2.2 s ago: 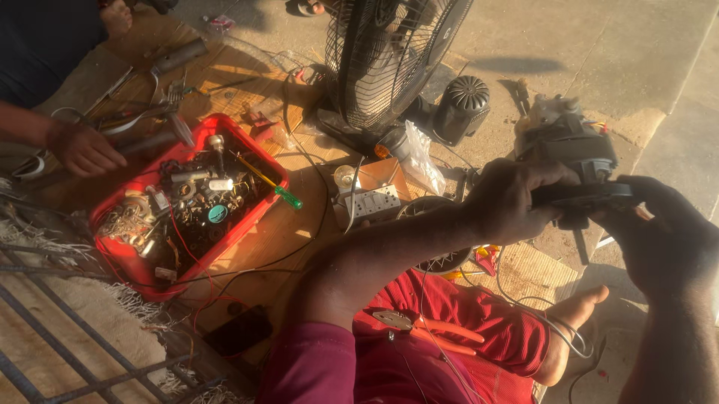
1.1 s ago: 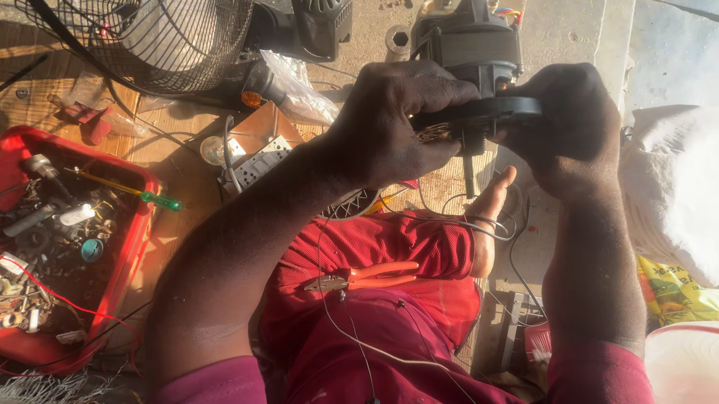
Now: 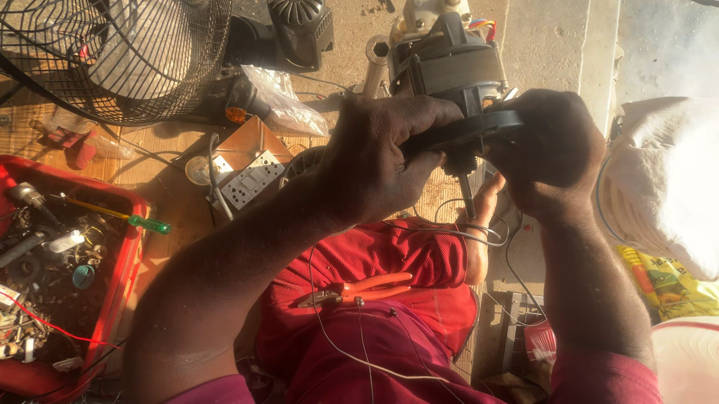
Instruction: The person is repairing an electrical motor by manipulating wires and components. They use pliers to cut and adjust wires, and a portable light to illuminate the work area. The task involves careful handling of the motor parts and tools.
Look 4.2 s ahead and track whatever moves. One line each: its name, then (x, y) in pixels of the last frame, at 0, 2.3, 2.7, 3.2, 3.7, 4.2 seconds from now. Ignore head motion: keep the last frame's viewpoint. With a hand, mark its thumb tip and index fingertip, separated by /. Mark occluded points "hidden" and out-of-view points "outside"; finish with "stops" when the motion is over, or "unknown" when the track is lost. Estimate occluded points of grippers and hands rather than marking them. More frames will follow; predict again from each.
electric fan motor with black round plate: (452, 85) hidden (423, 101) (419, 98) (407, 83) (397, 90)
red-handled pliers: (348, 292) (521, 270) (622, 248) (461, 217) (462, 196) (477, 201)
right hand: (485, 140)/(517, 114) (532, 345)/(514, 281) (561, 295)/(545, 294) (484, 268)/(469, 284) (480, 251)/(475, 258) (498, 280)/(485, 261)

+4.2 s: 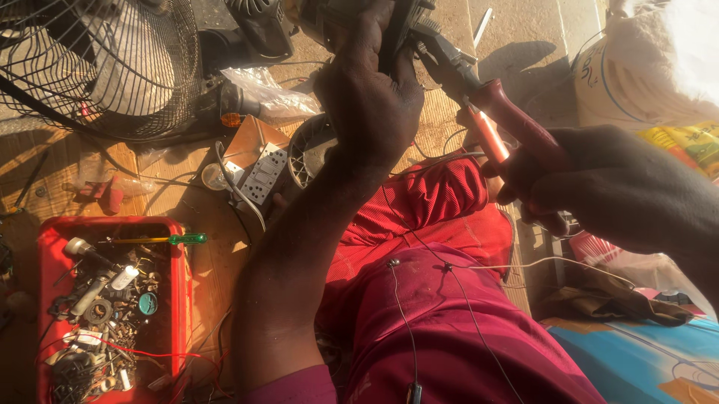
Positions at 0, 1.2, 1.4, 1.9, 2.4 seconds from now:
electric fan motor with black round plate: (365, 20) (358, 23) (339, 11) outside outside
red-handled pliers: (480, 99) (465, 126) (462, 115) (431, 108) (405, 110)
left hand: (410, 46)/(392, 5) (387, 74)/(377, 29) (392, 58)/(373, 23) (385, 12)/(377, 21) outside
right hand: (526, 185)/(507, 173) (512, 194)/(488, 192) (517, 185)/(493, 180) (478, 180)/(459, 171) (451, 179)/(433, 174)

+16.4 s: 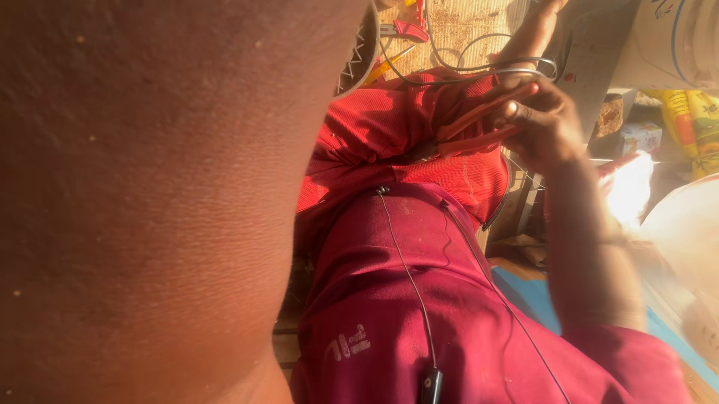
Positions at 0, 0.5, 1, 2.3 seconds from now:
red-handled pliers: (461, 137) (470, 144) outside outside
right hand: (505, 108)/(507, 86) (499, 131)/(500, 108) outside outside

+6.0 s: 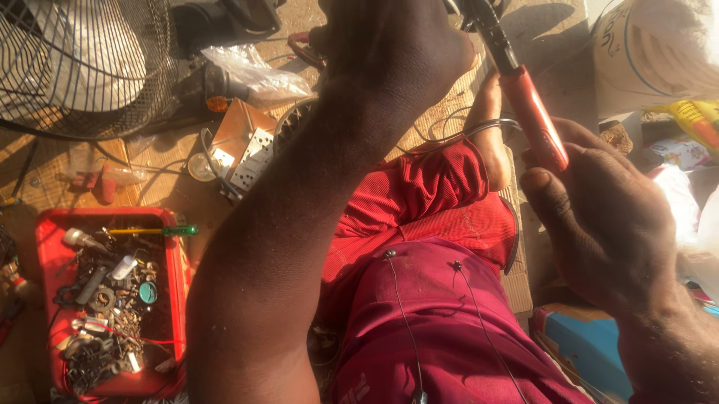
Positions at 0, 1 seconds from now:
electric fan motor with black round plate: (452, 9) outside
right hand: (529, 180)/(540, 169) (512, 181)/(531, 145)

